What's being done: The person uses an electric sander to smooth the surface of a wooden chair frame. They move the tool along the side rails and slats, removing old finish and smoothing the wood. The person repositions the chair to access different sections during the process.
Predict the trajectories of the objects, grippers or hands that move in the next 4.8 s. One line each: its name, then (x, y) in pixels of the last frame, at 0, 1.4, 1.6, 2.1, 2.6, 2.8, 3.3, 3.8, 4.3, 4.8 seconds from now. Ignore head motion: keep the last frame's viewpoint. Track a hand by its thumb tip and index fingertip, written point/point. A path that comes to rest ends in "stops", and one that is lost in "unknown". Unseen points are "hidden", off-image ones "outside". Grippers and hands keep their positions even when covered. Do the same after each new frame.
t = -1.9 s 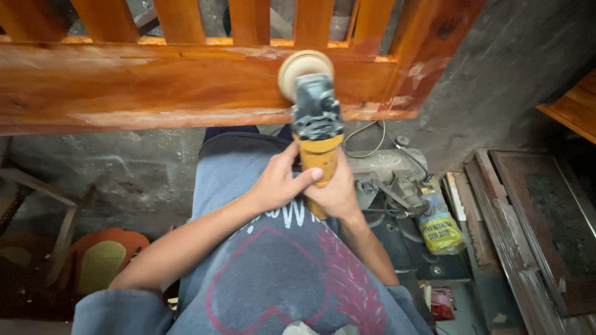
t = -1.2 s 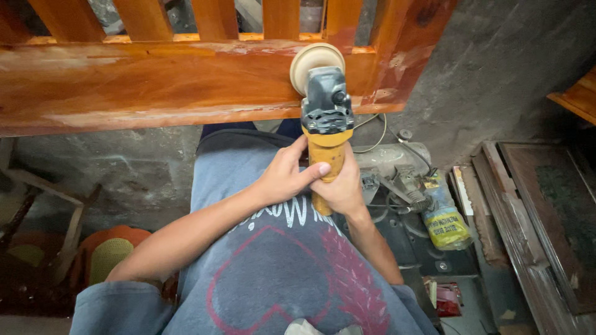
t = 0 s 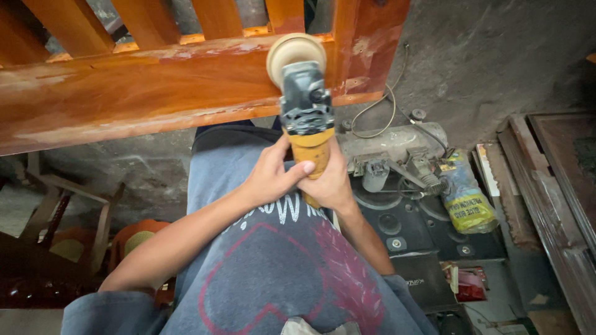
yellow corded electric sander: (306, 119) (287, 113) (295, 111) (289, 113) (313, 119) (292, 115) (288, 111) (290, 109) (296, 108) (293, 113)
left hand: (310, 165)/(307, 132) (298, 159)/(295, 133) (305, 158)/(300, 133) (300, 159)/(298, 132) (315, 164)/(312, 131) (301, 161)/(297, 134) (297, 157)/(294, 129) (297, 158)/(293, 129) (301, 157)/(297, 125) (302, 159)/(298, 132)
right hand: (294, 171)/(309, 133) (284, 166)/(298, 130) (288, 163)/(303, 129) (285, 167)/(302, 130) (295, 170)/(313, 132) (283, 168)/(299, 134) (279, 165)/(297, 131) (281, 165)/(296, 129) (283, 164)/(298, 127) (288, 166)/(301, 129)

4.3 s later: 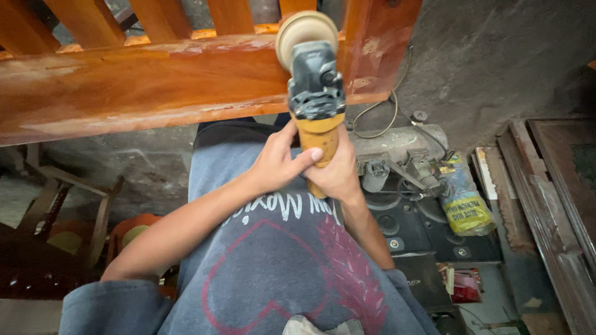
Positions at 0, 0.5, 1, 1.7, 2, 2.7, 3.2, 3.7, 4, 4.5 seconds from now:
yellow corded electric sander: (317, 102) (313, 107) (309, 108) (312, 112) (331, 112) (330, 111) (355, 110) (290, 114) (294, 115) (274, 115)
left hand: (319, 153)/(317, 119) (320, 155)/(317, 127) (318, 155)/(315, 126) (319, 157)/(318, 132) (331, 156)/(331, 127) (335, 158)/(334, 131) (349, 156)/(347, 120) (301, 158)/(300, 132) (303, 161)/(302, 134) (286, 162)/(286, 136)
right hand: (300, 158)/(317, 122) (305, 161)/(320, 124) (301, 162)/(317, 129) (302, 162)/(318, 131) (316, 162)/(330, 130) (321, 164)/(335, 131) (331, 159)/(349, 125) (291, 165)/(304, 134) (289, 167)/(303, 133) (276, 168)/(291, 137)

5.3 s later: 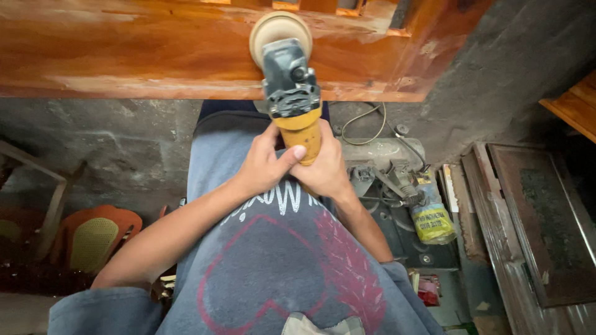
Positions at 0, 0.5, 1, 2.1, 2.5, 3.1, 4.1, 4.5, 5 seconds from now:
yellow corded electric sander: (292, 99) (309, 100) (302, 111) (368, 127) (379, 142) (380, 153) (379, 141) (412, 140) (434, 118)
left hand: (303, 149)/(299, 118) (314, 150)/(311, 116) (305, 157)/(300, 124) (326, 202)/(334, 151) (320, 178)/(338, 170) (61, 33)/outside (121, 91)/(97, 54) (309, 180)/(317, 154) (217, 70)/(218, 59)
right hand: (285, 157)/(303, 127) (297, 157)/(312, 125) (292, 164)/(305, 129) (346, 148)/(350, 130) (355, 144)/(347, 131) (384, 149)/(367, 134) (381, 141)/(361, 127) (422, 144)/(402, 124) (449, 114)/(423, 99)

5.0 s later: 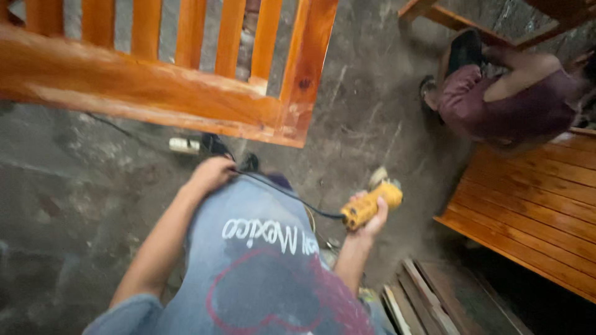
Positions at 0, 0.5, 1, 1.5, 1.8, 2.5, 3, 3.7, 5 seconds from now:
yellow corded electric sander: (374, 202) (374, 130) (369, 103) (374, 125) (389, 134) (331, 93) (300, 108) (273, 135) (265, 143)
left hand: (236, 174)/(237, 169) (217, 177)/(216, 170) (201, 239)/(200, 236) (246, 254)/(242, 252) (283, 235)/(279, 230) (387, 152)/(380, 130) (375, 143)/(361, 123) (292, 159)/(283, 143) (270, 161)/(266, 150)
right hand: (382, 198)/(365, 191) (372, 130)/(360, 127) (372, 97)/(356, 98) (379, 120)/(360, 118) (394, 136)/(376, 130) (338, 115)/(334, 111) (307, 139)/(307, 131) (299, 165)/(287, 141) (289, 170)/(281, 145)

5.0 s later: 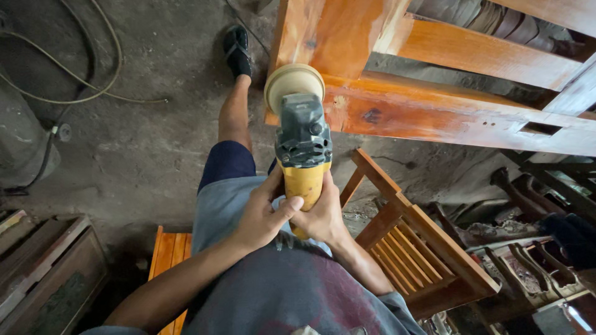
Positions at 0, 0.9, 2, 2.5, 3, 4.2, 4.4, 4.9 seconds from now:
yellow corded electric sander: (303, 151) (318, 156) (313, 151) (285, 150) (305, 153) (315, 150) (292, 147) (337, 157)
left hand: (301, 200)/(296, 158) (312, 203)/(302, 159) (306, 196)/(298, 158) (291, 195)/(288, 163) (307, 200)/(303, 168) (316, 198)/(309, 162) (302, 197)/(296, 166) (333, 202)/(322, 161)
right hand: (283, 203)/(301, 165) (291, 206)/(312, 172) (287, 200)/(306, 166) (274, 201)/(290, 162) (288, 203)/(304, 166) (295, 201)/(313, 166) (280, 200)/(298, 168) (308, 205)/(328, 172)

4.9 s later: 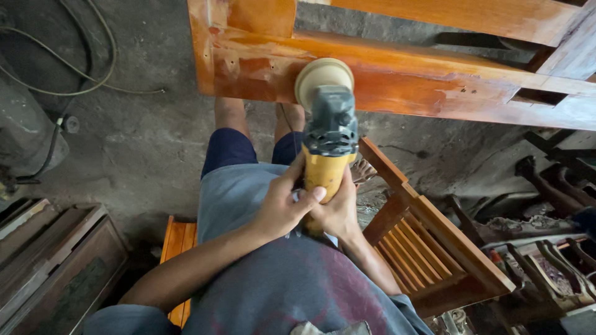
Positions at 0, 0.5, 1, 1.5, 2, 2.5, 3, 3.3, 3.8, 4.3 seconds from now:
yellow corded electric sander: (330, 142) (283, 145) (329, 143) (344, 144) (325, 143) (313, 145) (354, 143) (343, 136) (331, 156) (253, 152)
left hand: (323, 190)/(314, 147) (295, 193)/(290, 159) (330, 190)/(320, 149) (346, 191)/(336, 152) (334, 191)/(324, 159) (329, 190)/(320, 160) (358, 189)/(346, 151) (351, 186)/(340, 150) (326, 205)/(314, 156) (252, 198)/(249, 158)
right hand: (301, 194)/(322, 159) (278, 198)/(294, 165) (305, 194)/(322, 160) (320, 195)/(337, 161) (309, 196)/(326, 160) (302, 194)/(318, 162) (329, 191)/(345, 159) (323, 190)/(339, 154) (304, 202)/(325, 170) (237, 200)/(254, 164)

